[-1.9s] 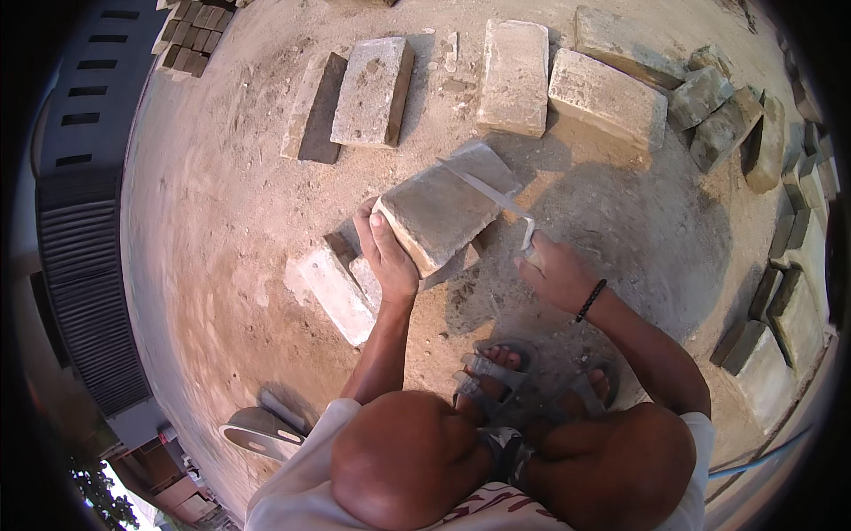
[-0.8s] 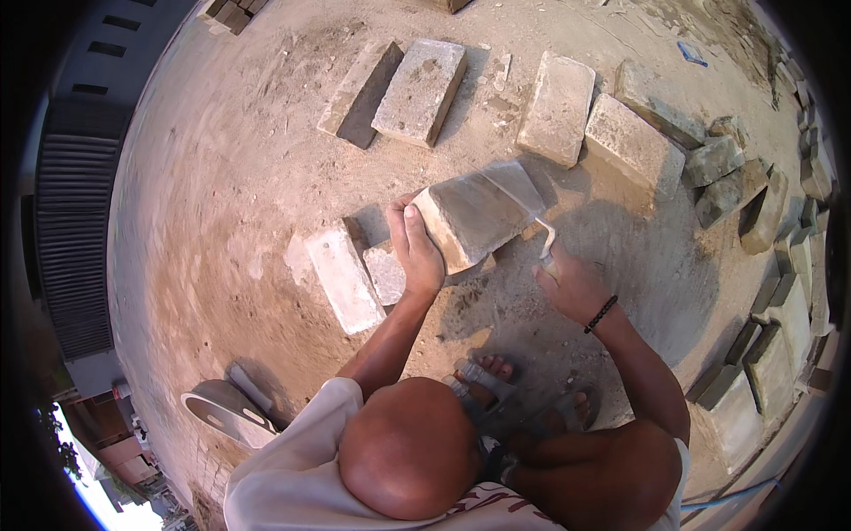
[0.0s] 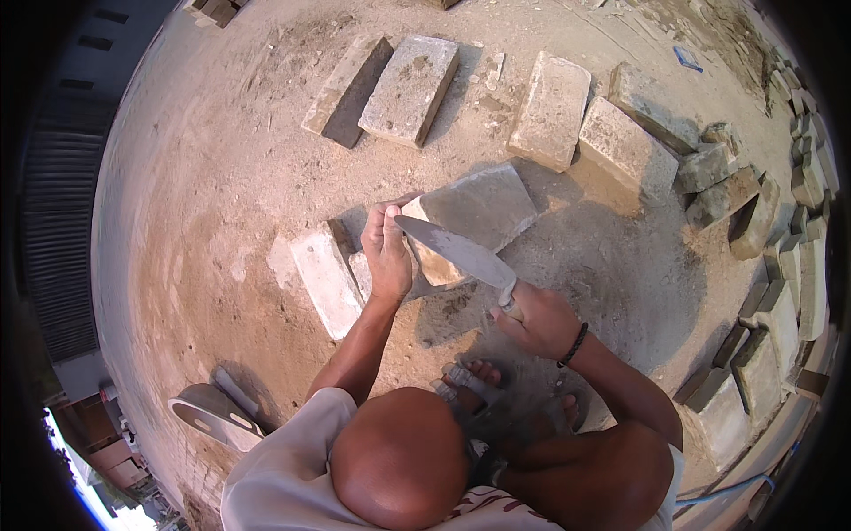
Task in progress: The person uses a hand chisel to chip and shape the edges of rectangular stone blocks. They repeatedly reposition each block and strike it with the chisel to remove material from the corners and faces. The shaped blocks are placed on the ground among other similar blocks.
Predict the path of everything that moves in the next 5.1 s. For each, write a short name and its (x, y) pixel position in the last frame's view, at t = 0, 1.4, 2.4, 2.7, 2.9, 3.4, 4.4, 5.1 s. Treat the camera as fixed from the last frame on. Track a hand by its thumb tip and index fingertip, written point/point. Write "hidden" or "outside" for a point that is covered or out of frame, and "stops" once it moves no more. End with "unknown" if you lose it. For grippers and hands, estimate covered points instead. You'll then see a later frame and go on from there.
metal trowel with wooden handle: (472, 260) (544, 191) (567, 225) (546, 220) (534, 224) (594, 185) (504, 246) (461, 246)
rectangular grey stone block: (472, 218) (473, 197) (516, 179) (537, 177) (547, 171) (535, 200) (526, 184) (489, 196)
left hand: (395, 208)/(407, 200) (429, 176)/(403, 167) (509, 219)/(468, 148) (518, 231)/(490, 166) (542, 223)/(510, 165) (542, 228)/(518, 176) (506, 138)/(510, 131) (418, 157)/(431, 156)
right hand: (502, 302)/(516, 285) (526, 257)/(536, 250) (554, 278)/(561, 272) (574, 309)/(591, 290) (581, 296)/(597, 277) (616, 267)/(632, 250) (504, 306)/(514, 285) (505, 281)/(517, 269)

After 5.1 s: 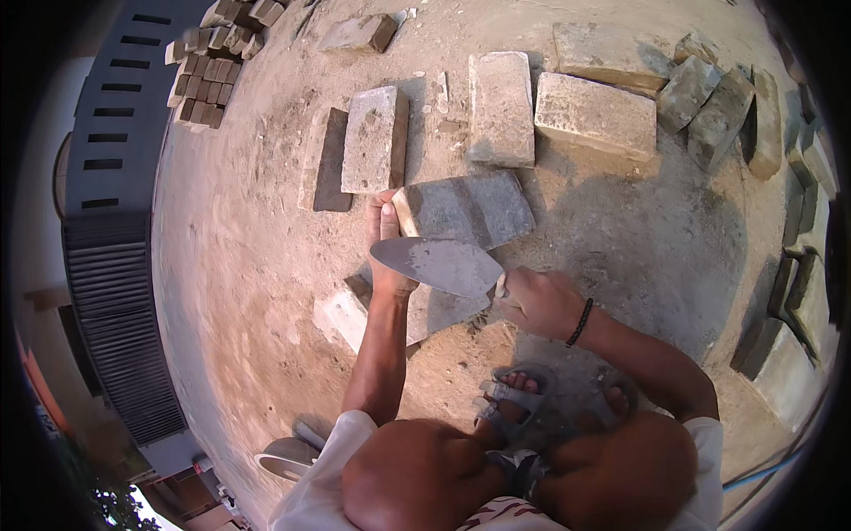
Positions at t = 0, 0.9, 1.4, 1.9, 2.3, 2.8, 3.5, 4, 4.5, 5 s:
metal trowel with wooden handle: (452, 267) (468, 277) (551, 253) (525, 274) (499, 311) (496, 316) (485, 325) (555, 235) (604, 234) (526, 350)
rectangular grey stone block: (463, 212) (467, 223) (419, 294) (431, 297) (447, 294) (439, 295) (443, 284) (441, 297) (435, 287) (487, 248)
left hand: (383, 203)/(398, 196) (415, 240)/(399, 228) (375, 344)/(350, 296) (395, 349)/(366, 294) (423, 331)/(395, 279) (417, 341)/(381, 276) (418, 332)/(385, 289) (426, 341)/(393, 289) (431, 308)/(412, 272) (437, 262)/(471, 255)
right hand: (504, 288)/(515, 273) (511, 313)/(524, 304) (545, 330)/(551, 314) (520, 347)/(522, 319) (523, 365)/(525, 338) (524, 371)/(528, 346) (555, 349)/(561, 331) (605, 307)/(609, 287) (607, 306)/(616, 292) (560, 361)/(563, 335)

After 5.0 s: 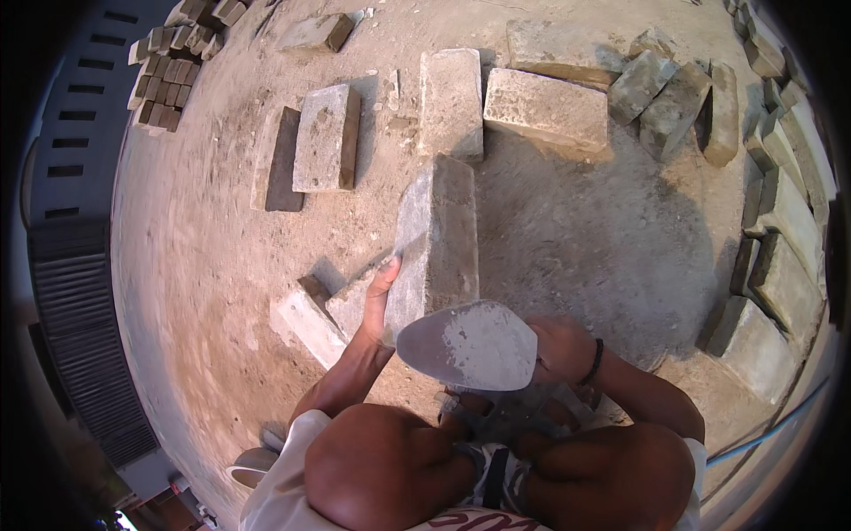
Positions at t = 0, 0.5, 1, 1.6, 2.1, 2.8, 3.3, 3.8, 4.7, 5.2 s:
metal trowel with wooden handle: (481, 345) (551, 227) (668, 414) (659, 433) (643, 381) (613, 351) (540, 193) (427, 96) (376, 199) (457, 161)
rectangular grey stone block: (436, 246) (456, 275) (782, 341) (820, 347) (795, 301) stops
rectangular grey stone block: (451, 104) (451, 104) (451, 104) (451, 104) (451, 104) (425, 90) (394, 167) (369, 184) (374, 188) (379, 182)
left hand: (387, 261)/(421, 253) (404, 270)/(443, 264) (727, 332)/(726, 253) (773, 309)/(802, 295) (547, 158)/(535, 98) (432, 128)/(387, 68) (395, 194)/(331, 124) (363, 226)/(301, 162) (367, 241)/(303, 190) (373, 220)/(308, 168)
right hand: (517, 354)/(518, 328) (559, 304)/(568, 288) (633, 428)/(646, 419) (614, 452)/(624, 450) (596, 420)/(606, 413) (586, 397)/(595, 386) (540, 290)/(549, 266) (438, 206)/(453, 191) (427, 245)/(438, 226) (464, 214)/(477, 208)

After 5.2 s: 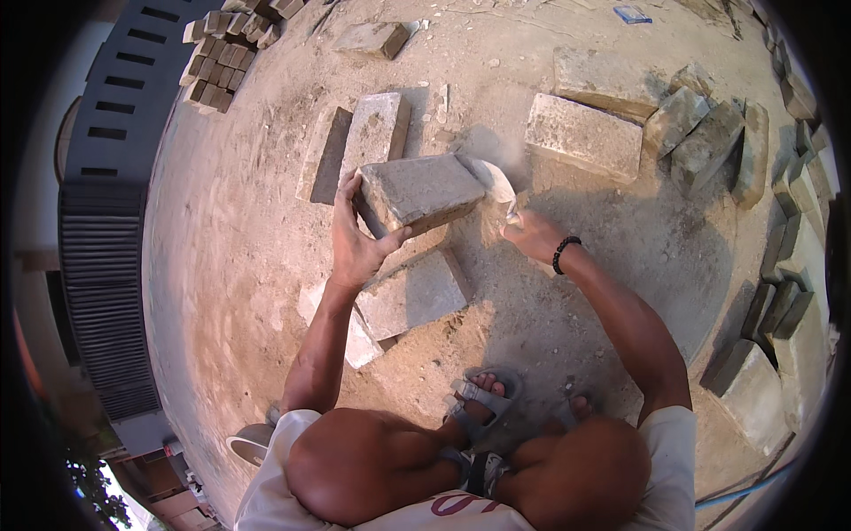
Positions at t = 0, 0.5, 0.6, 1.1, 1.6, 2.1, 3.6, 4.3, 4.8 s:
metal trowel with wooden handle: (495, 182) (461, 161) (449, 191) (484, 166) (415, 186) (468, 160) (441, 184) (446, 181) (497, 177)
left hand: (411, 228)/(356, 173) (409, 233)/(357, 170) (413, 230)/(362, 163) (403, 233)/(357, 166) (397, 247)/(350, 179) (399, 239)/(349, 177) (409, 229)/(358, 167) (414, 222)/(363, 160) (424, 213)/(362, 164)
right hand: (496, 232)/(509, 228) (472, 243)/(489, 232) (467, 250)/(483, 239) (486, 215)/(501, 216) (457, 237)/(473, 230) (473, 219)/(485, 217) (472, 240)/(485, 235) (479, 226)/(496, 228) (493, 238)/(507, 234)

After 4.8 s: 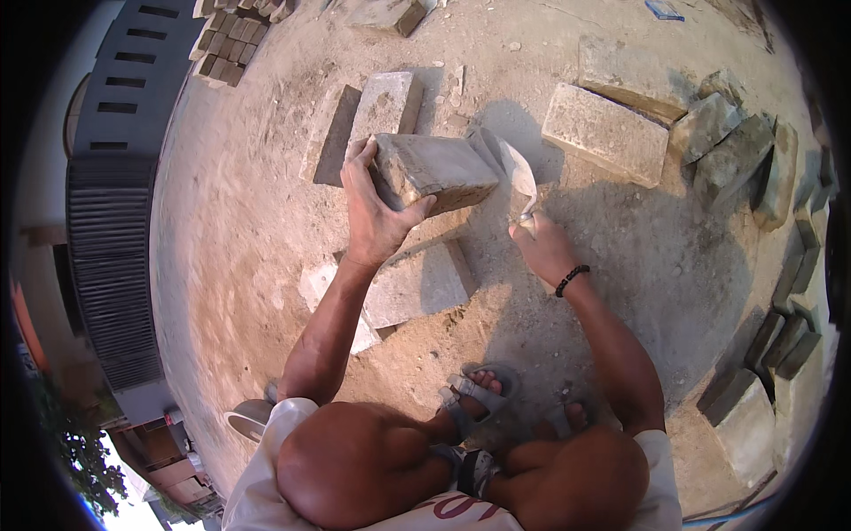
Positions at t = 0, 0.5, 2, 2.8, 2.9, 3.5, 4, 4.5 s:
metal trowel with wooden handle: (516, 169) (489, 155) (448, 206) (514, 135) (479, 157) (559, 197) (489, 163) (514, 229)
rectangular grey stone block: (432, 173) (432, 176) (421, 188) (435, 207) (439, 208) (483, 210) (462, 209) (480, 220)
left hand: (434, 202)/(372, 145) (430, 174)/(375, 152) (403, 212)/(350, 185) (432, 257)/(362, 191) (435, 258)/(364, 189) (454, 266)/(434, 194) (442, 260)/(416, 191) (456, 270)/(435, 196)
right hand: (506, 232)/(521, 229) (473, 247)/(487, 237) (486, 240)/(500, 230) (513, 231)/(529, 220) (491, 258)/(509, 243) (553, 276)/(565, 265) (533, 259)/(545, 235) (544, 284)/(557, 271)

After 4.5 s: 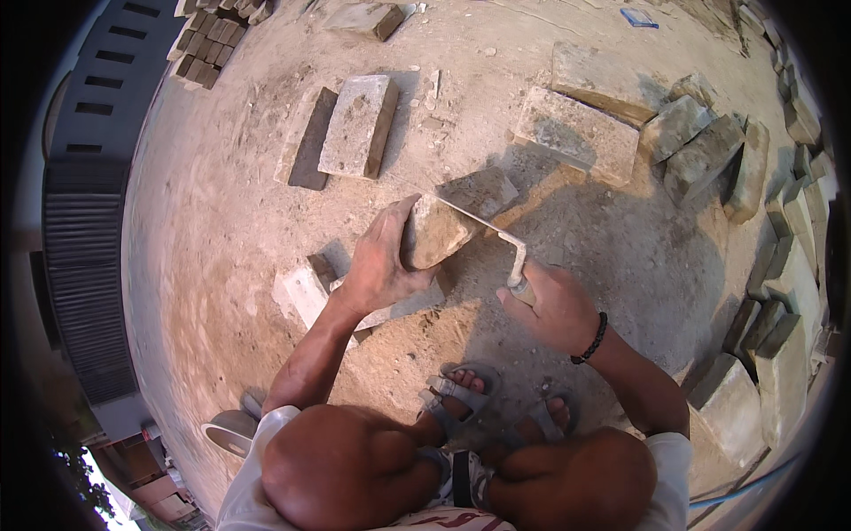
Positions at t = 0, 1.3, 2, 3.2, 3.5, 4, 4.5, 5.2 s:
metal trowel with wooden handle: (489, 226) (518, 178) (525, 190) (599, 246) (629, 227) (615, 271) (604, 263) (601, 258)
rectangular grey stone block: (455, 218) (446, 216) (452, 209) (558, 218) (564, 214) (583, 254) (573, 252) (573, 257)
left hand: (431, 268)/(410, 195) (420, 269)/(396, 198) (456, 253)/(393, 187) (554, 252)/(545, 195) (554, 249)/(545, 191) (566, 274)/(580, 225) (556, 275)/(570, 222) (554, 282)/(571, 230)
right hand: (521, 279)/(532, 266) (538, 250)/(551, 242) (535, 258)/(547, 246) (582, 320)/(599, 307) (601, 320)/(614, 303) (595, 328)/(597, 322) (581, 318)/(584, 316) (582, 313)/(579, 319)

